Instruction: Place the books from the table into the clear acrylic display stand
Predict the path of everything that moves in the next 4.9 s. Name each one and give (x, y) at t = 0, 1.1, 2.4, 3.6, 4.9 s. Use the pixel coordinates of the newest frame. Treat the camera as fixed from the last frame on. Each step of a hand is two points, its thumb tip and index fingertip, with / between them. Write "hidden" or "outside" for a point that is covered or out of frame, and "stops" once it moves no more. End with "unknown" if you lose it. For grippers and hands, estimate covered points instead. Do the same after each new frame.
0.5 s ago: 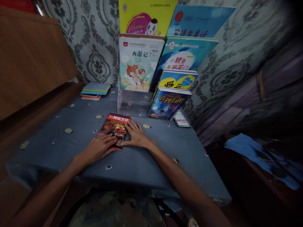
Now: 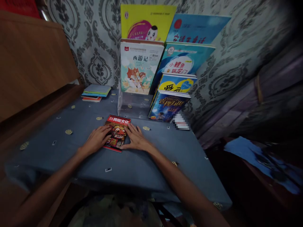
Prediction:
red folk culture book: (115, 133) (112, 132) (127, 133) (131, 143) (130, 143)
left hand: (111, 135)/(113, 129) (107, 124)/(107, 121) (117, 128)/(117, 117) (115, 142)/(122, 143) (114, 143)/(124, 143)
right hand: (118, 149)/(123, 126) (119, 148)/(120, 125) (136, 134)/(134, 124) (146, 145)/(137, 145) (140, 150)/(137, 141)

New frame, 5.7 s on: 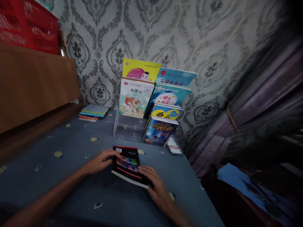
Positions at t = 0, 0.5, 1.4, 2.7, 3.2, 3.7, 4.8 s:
red folk culture book: (128, 165) (130, 145) (130, 147) (135, 110) (135, 114) (131, 112) (130, 112)
left hand: (113, 160)/(121, 159) (117, 143)/(123, 140) (116, 143)/(119, 145) (121, 108)/(126, 105) (122, 112)/(126, 108) (120, 111)/(122, 107) (119, 106)/(119, 110)
right hand: (146, 182)/(137, 170) (140, 148)/(136, 147) (140, 150)/(138, 154) (146, 113)/(143, 115) (145, 114)/(144, 118) (141, 110)/(139, 111) (141, 114)/(141, 112)

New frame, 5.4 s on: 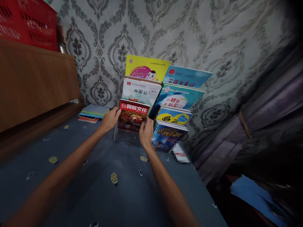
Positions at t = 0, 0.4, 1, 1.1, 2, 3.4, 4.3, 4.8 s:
plain gray notebook: (95, 109) (95, 109) (95, 109) (95, 109) (94, 110) (90, 141) (123, 176) (122, 176)
left hand: (120, 110)/(119, 114) (119, 111)/(119, 116) (113, 119)/(113, 121) (111, 121)/(110, 123) (102, 120)/(98, 116) (73, 157)/(81, 154) (96, 199)/(108, 194) (113, 158)/(117, 156)
right hand: (144, 123)/(144, 115) (143, 124)/(143, 116) (142, 126)/(142, 118) (142, 125)/(142, 118) (130, 157)/(125, 150) (128, 156)/(121, 152) (123, 165)/(119, 163) (117, 165)/(116, 153)

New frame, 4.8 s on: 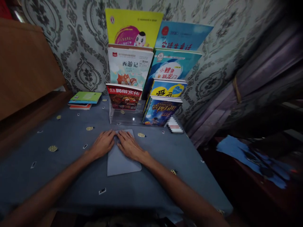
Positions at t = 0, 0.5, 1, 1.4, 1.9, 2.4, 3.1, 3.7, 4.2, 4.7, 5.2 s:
left hand: (112, 139)/(117, 137) (113, 139)/(117, 136) (116, 138)/(122, 135) (124, 138)/(132, 135) (124, 141)/(134, 141) (124, 149)/(136, 149) (131, 177)/(140, 170) (125, 173)/(130, 166) (118, 170)/(120, 160) (117, 177)/(121, 164) (114, 172)/(119, 167)
right hand: (117, 144)/(114, 134) (124, 141)/(125, 132) (132, 138)/(128, 131) (136, 135)/(132, 125) (136, 135)/(131, 126) (136, 135)/(130, 127) (135, 137)/(130, 129) (127, 151)/(123, 141) (127, 162)/(126, 148) (132, 172)/(126, 159) (138, 167)/(125, 161)

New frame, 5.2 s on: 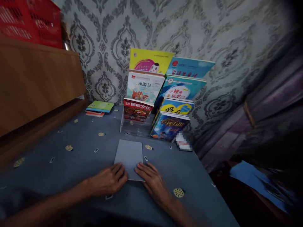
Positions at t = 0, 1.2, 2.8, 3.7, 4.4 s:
plain gray notebook: (129, 160) (130, 149) (130, 150) (127, 147) (118, 156)
left hand: (121, 179)/(126, 175) (122, 142)/(124, 145) unknown
right hand: (143, 179)/(132, 170) (137, 153)/(138, 141) (137, 154)/(143, 139) (136, 148)/(132, 152) (144, 147)/(142, 142)

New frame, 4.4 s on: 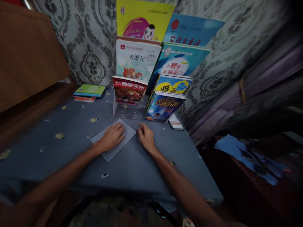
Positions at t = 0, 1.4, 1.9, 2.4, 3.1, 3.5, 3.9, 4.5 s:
plain gray notebook: (113, 139) (113, 138) (116, 140) (123, 141) stops
left hand: (124, 134)/(125, 130) (129, 136)/(130, 132) (122, 127)/(120, 124) (118, 127)/(114, 128) (114, 124)/(115, 125) (112, 124)/(115, 123) (113, 125)/(115, 126) (114, 126)/(115, 128)
right hand: (139, 129)/(136, 125) (136, 130)/(133, 125) (133, 132)/(130, 127) (133, 135)/(130, 127) (128, 151)/(125, 152) (110, 156)/(104, 150) (118, 157)/(112, 153) (127, 132)/(127, 125)

